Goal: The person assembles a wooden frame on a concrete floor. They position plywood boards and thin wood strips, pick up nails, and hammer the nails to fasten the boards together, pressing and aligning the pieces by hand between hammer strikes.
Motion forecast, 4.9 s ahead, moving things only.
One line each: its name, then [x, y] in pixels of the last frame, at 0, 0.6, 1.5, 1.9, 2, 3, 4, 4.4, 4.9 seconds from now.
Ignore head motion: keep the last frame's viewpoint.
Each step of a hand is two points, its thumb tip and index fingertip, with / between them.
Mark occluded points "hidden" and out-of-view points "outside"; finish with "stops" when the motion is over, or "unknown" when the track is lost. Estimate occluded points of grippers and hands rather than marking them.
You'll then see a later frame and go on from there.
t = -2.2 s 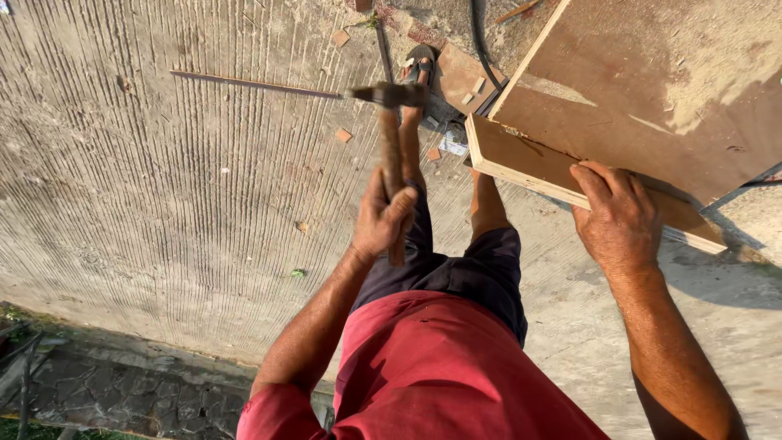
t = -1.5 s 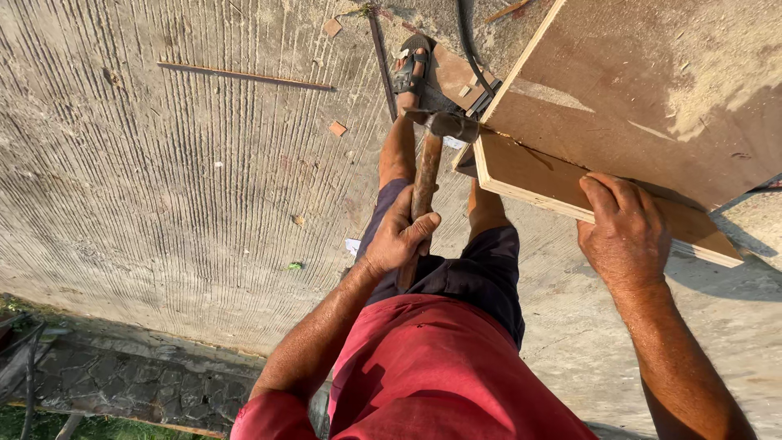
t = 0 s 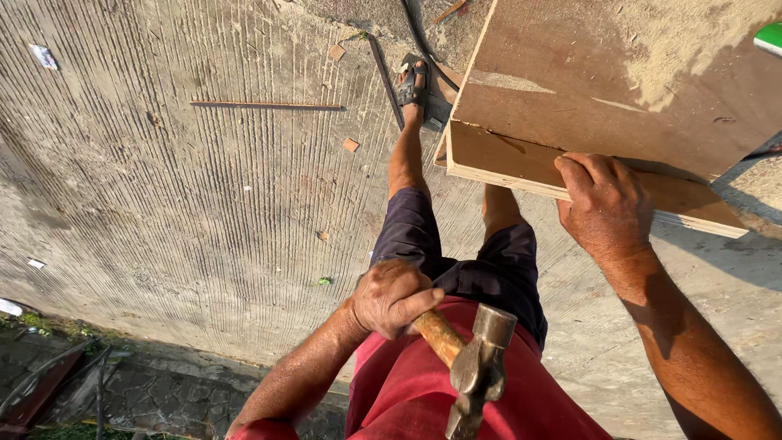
hammer with wooden handle: [450, 346] [446, 271] [633, 149] [652, 135] [666, 136] [645, 131] [647, 128] [669, 132] [680, 106]
narrow thick plywood board: [593, 182] [589, 179] [584, 164] [564, 145] [565, 142] [569, 144] [581, 152] [581, 147] [580, 120]
left hand: [431, 303]/[435, 275] [430, 267]/[422, 231] [537, 183]/[565, 137] [556, 163]/[564, 135] [560, 166]/[576, 140] [547, 169]/[560, 138] [544, 167]/[565, 128] [561, 163]/[581, 129] [593, 124]/[570, 92]
right hand: [571, 188]/[562, 161] [563, 186]/[556, 153] [626, 198]/[625, 199] [612, 166]/[592, 159] [605, 152]/[590, 148] [597, 179]/[649, 165] [593, 145]/[658, 136] [600, 138]/[658, 128] [605, 124]/[660, 111]

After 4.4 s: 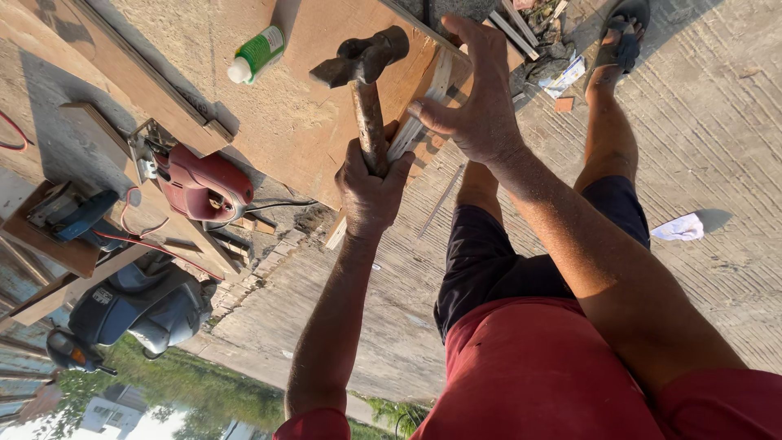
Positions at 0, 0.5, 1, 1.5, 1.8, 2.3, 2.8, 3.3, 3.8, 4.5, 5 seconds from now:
hammer with wooden handle: [367, 104] [349, 93] [331, 61] [326, 70] stops
narrow thick plywood board: [403, 137] [401, 114] [391, 132] [385, 139] [383, 145] [385, 140] [384, 152] [389, 151] [394, 148] [409, 158] [403, 180]
left hand: [414, 155]/[384, 137] [386, 124]/[368, 125] [351, 85]/[322, 61] [390, 53]/[398, 47] [389, 76]/[398, 70] [389, 81]/[398, 73] [394, 81]/[403, 74] [406, 74]/[412, 66] [424, 54]/[425, 51] [451, 45]/[452, 42] outside
right hand: [411, 110]/[450, 22] [432, 75]/outside [423, 75]/outside [418, 82]/outside [409, 99]/[451, 8] [407, 104]/[450, 15] [510, 41]/[512, 13] [498, 19]/[500, 6] [445, 5]/outside outside [486, 12]/outside

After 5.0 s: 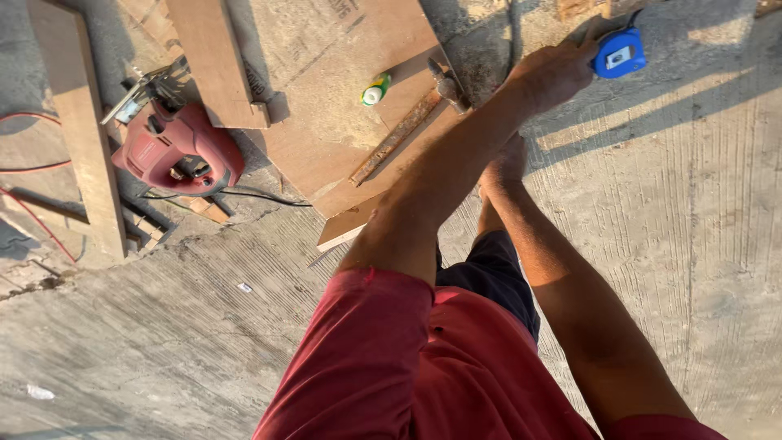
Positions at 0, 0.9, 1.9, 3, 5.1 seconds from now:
narrow thick plywood board: [373, 214] [407, 191] [409, 182] [424, 166] hidden
left hand: [598, 68]/[609, 37] [381, 99]/[368, 83] [377, 84]/[383, 70] [293, 211]/[291, 201] unknown
right hand: [472, 129]/[501, 115] [479, 109]/[481, 103] [482, 104]/[482, 100] [504, 77]/[503, 74] unknown

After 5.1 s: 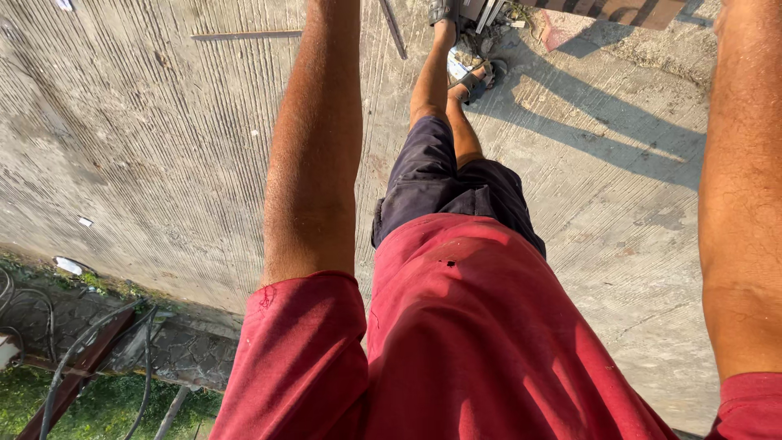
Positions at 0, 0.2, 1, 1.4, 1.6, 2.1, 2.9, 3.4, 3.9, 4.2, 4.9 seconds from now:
narrow thick plywood board: hidden hidden outside outside [521, 16] [523, 33] [528, 39] [537, 41] [537, 27] [545, 21] [526, 14]
small dark flat blade: hidden hidden hidden hidden hidden [689, 18] [702, 35] [698, 37] [710, 30] [715, 24] [675, 16]

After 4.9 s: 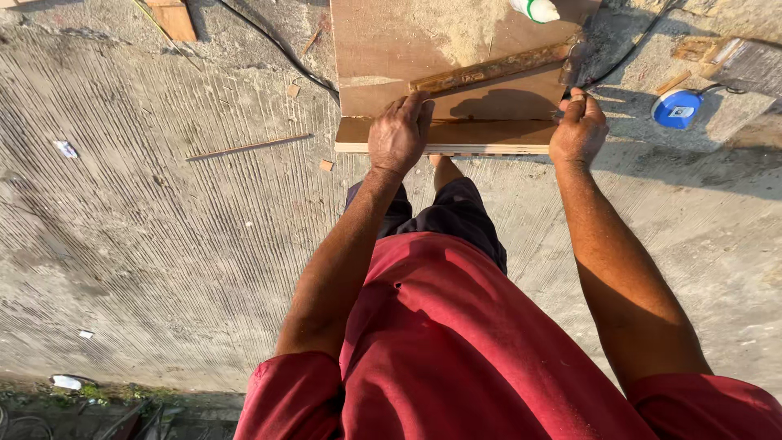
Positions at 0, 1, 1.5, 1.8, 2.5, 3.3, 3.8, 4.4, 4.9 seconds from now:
narrow thick plywood board: [450, 136] [440, 137] [440, 137] [441, 137] [441, 134] [438, 125] [430, 121] [432, 123] [435, 126]
left hand: [431, 100]/[423, 93] [418, 97]/[409, 101] [418, 97]/[409, 103] [418, 96]/[410, 104] [415, 93]/[408, 101] [409, 82]/[402, 88] [403, 84]/[391, 95] [408, 85]/[393, 100] [407, 82]/[397, 93]
right hand: [579, 96]/[571, 91] [568, 97]/[559, 92] [568, 97]/[561, 92] [568, 95]/[561, 91] [568, 91]/[557, 86] [567, 79]/[556, 82] [559, 80]/[560, 89] [567, 80]/[558, 87] [568, 79]/[552, 88]

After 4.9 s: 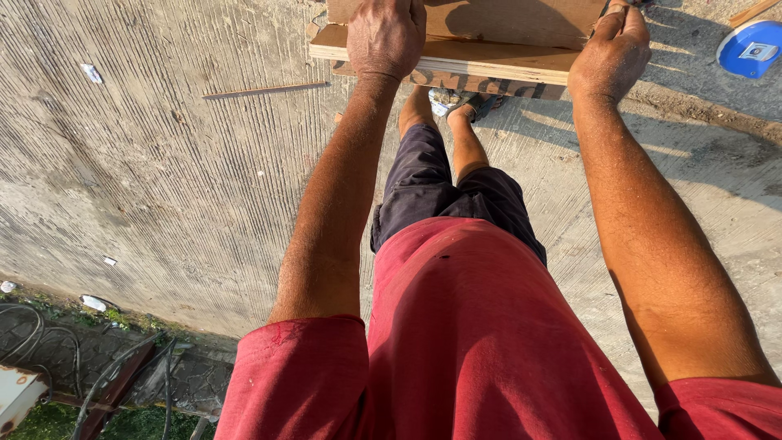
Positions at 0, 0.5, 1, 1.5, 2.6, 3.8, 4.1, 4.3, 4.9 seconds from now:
narrow thick plywood board: [447, 57] [444, 58] [445, 59] [449, 58] [440, 57] [432, 56] [435, 50] [439, 50] [432, 49]
small dark flat blade: hidden hidden hidden hidden hidden hidden [511, 76] [526, 79] hidden
left hand: outside/[405, 7] outside outside outside [560, 13]/[542, 16] outside/[475, 11] outside/[471, 10] stops
right hand: [620, 7]/[598, 21] [618, 7]/[598, 18] [616, 13]/[602, 13] [619, 9]/[606, 5] [599, 11]/[591, 9] [495, 111]/[496, 102] [494, 104]/[501, 93] [520, 88]/[538, 72] [518, 71]/[519, 53]

